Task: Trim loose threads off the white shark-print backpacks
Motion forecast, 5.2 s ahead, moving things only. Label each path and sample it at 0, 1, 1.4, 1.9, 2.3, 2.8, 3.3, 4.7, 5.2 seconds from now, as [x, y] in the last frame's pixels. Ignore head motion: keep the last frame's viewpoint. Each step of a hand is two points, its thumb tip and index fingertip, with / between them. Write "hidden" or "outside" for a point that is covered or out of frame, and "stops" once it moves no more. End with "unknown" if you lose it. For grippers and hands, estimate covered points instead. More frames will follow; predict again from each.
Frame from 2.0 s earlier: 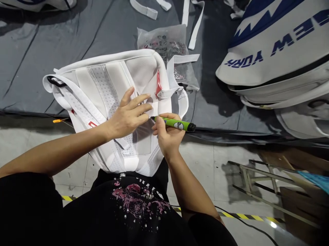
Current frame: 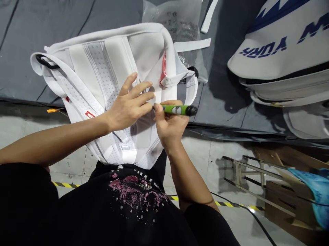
white shark-print backpack: [116, 92] [166, 150] [174, 149] [168, 146] [169, 141] [167, 137] [170, 136] [166, 135] [169, 138]
green pen-shaped thread trimmer: [176, 109] [185, 143] [181, 157] [185, 143] [204, 126] [178, 104] [186, 118] [167, 130] [159, 134]
left hand: [147, 103]/[145, 109] [168, 128]/[169, 124] [158, 110]/[177, 78] [163, 115]/[187, 93] [172, 120]/[187, 90] [167, 125]/[190, 87] [170, 122]/[179, 91] [172, 126]/[184, 89] [147, 125]/[169, 91]
right hand: [156, 103]/[160, 107] [176, 129]/[175, 119] [169, 145]/[168, 139] [172, 138]/[175, 125] [185, 121]/[193, 107] [162, 112]/[174, 89] [172, 124]/[183, 103] [161, 130]/[156, 126] [156, 133]/[151, 128]

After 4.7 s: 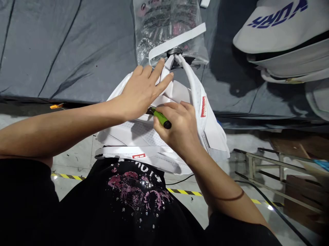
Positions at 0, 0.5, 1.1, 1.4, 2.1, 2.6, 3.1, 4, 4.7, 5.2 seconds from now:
white shark-print backpack: [159, 123] [163, 126] [168, 131] [170, 129] [172, 131] [174, 130] [172, 128] [171, 128] [172, 126] [169, 133]
green pen-shaped thread trimmer: [160, 118] [152, 121] [150, 125] [146, 119] [142, 120] [144, 120] [140, 119] stops
left hand: [165, 113]/[177, 72] [141, 114]/[160, 76] [138, 110]/[157, 77] [134, 109]/[158, 77] [133, 109]/[157, 77] [133, 105]/[156, 76] [130, 101]/[155, 78] [134, 103]/[154, 77] [135, 98]/[154, 76] [129, 97]/[153, 79]
right hand: [154, 117]/[150, 114] [149, 121]/[144, 116] [145, 124]/[142, 125] [141, 119]/[138, 117] [139, 119]/[135, 114] [140, 121]/[136, 118] [137, 120]/[133, 115] [141, 119]/[136, 115] [137, 120]/[131, 115] [134, 120]/[129, 116]

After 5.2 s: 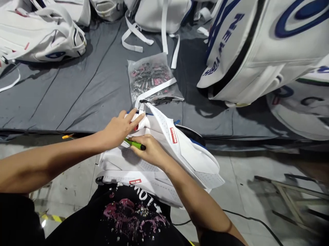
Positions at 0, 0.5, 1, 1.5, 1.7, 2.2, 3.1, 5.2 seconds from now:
white shark-print backpack: [159, 157] [154, 159] [150, 158] [148, 166] [144, 168] [144, 165] [142, 163] [148, 160]
green pen-shaped thread trimmer: [135, 143] [179, 107] [181, 99] [173, 113] [169, 120] [160, 136] hidden hidden
small black and red brush: [164, 102] [164, 102] [157, 102] [158, 116] [139, 138] [133, 139] [126, 143] [116, 144]
left hand: [125, 128]/[142, 115] [123, 128]/[142, 116] [125, 127]/[142, 117] [124, 130]/[142, 115] [125, 133]/[130, 111] [119, 148]/[112, 128] [116, 149]/[120, 146] [115, 150]/[116, 147]
right hand: [129, 147]/[125, 143] [176, 104]/[171, 102] [163, 103]/[162, 105] [157, 113]/[154, 111] [150, 137]/[142, 137] [138, 143]/[137, 145] [126, 142]/[126, 142] [115, 144]/[119, 141]

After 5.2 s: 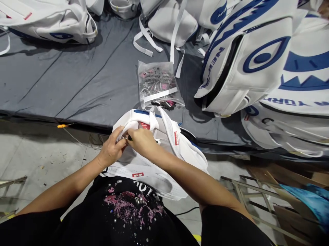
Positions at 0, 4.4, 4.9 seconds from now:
white shark-print backpack: [157, 154] [247, 12] [247, 12]
white shark-print backpack: [244, 60] [129, 142] [129, 135]
green pen-shaped thread trimmer: hidden [134, 155] [157, 158]
small black and red brush: [127, 137] hidden [166, 141]
left hand: [124, 142]/[127, 139] [114, 170]/[115, 158] [131, 145]/[135, 142]
right hand: [127, 137]/[128, 135] [110, 155]/[105, 149] [160, 135]/[155, 131]

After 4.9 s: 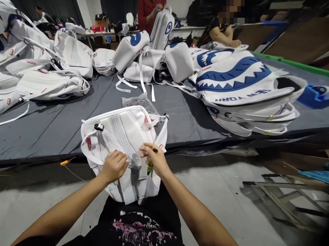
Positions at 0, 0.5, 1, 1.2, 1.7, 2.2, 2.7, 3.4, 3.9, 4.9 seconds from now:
white shark-print backpack: [123, 154] [125, 150] [121, 150] [120, 151] [121, 154] [127, 156] [122, 146] [123, 140] [120, 138] [119, 138]
green pen-shaped thread trimmer: [150, 167] [165, 133] [164, 126] [159, 122] [153, 119] [159, 121] [156, 113] [154, 144] [171, 146] [161, 146]
left hand: [127, 162]/[130, 158] [130, 111]/[124, 112] [124, 115]/[122, 117] [123, 115]/[121, 116] [122, 115]/[120, 117] [132, 117]/[130, 116] [130, 118]/[128, 111] [138, 140]/[143, 134] [148, 142]/[143, 138] [146, 145]/[143, 149]
right hand: [145, 146]/[143, 145] [147, 128]/[143, 124] [146, 126]/[142, 126] [140, 128]/[138, 129] [136, 126]/[137, 129] [142, 126]/[144, 130] [134, 112]/[135, 113] [145, 139]/[147, 137] [162, 140]/[161, 141] [152, 143]/[152, 145]

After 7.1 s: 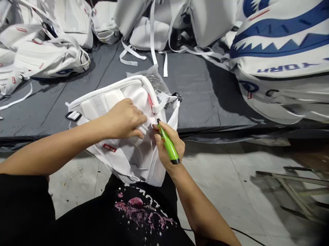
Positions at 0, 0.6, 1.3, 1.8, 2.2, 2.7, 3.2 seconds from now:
white shark-print backpack: [126, 130] [148, 155] [144, 151] [142, 146] [138, 143] stops
green pen-shaped thread trimmer: [168, 142] [164, 137] [154, 149] [159, 135] [148, 133] [152, 134] [147, 133]
left hand: [144, 133]/[135, 124] [135, 143]/[129, 131] [139, 129]/[148, 102] [139, 125]/[148, 103] [138, 123]/[143, 102] [144, 122]/[145, 102] [147, 122]/[145, 100]
right hand: [157, 136]/[159, 124] [152, 132]/[151, 124] [145, 146]/[141, 138] [151, 134]/[150, 122] [143, 133]/[143, 130] [148, 135]/[144, 132] [145, 133]/[141, 131]

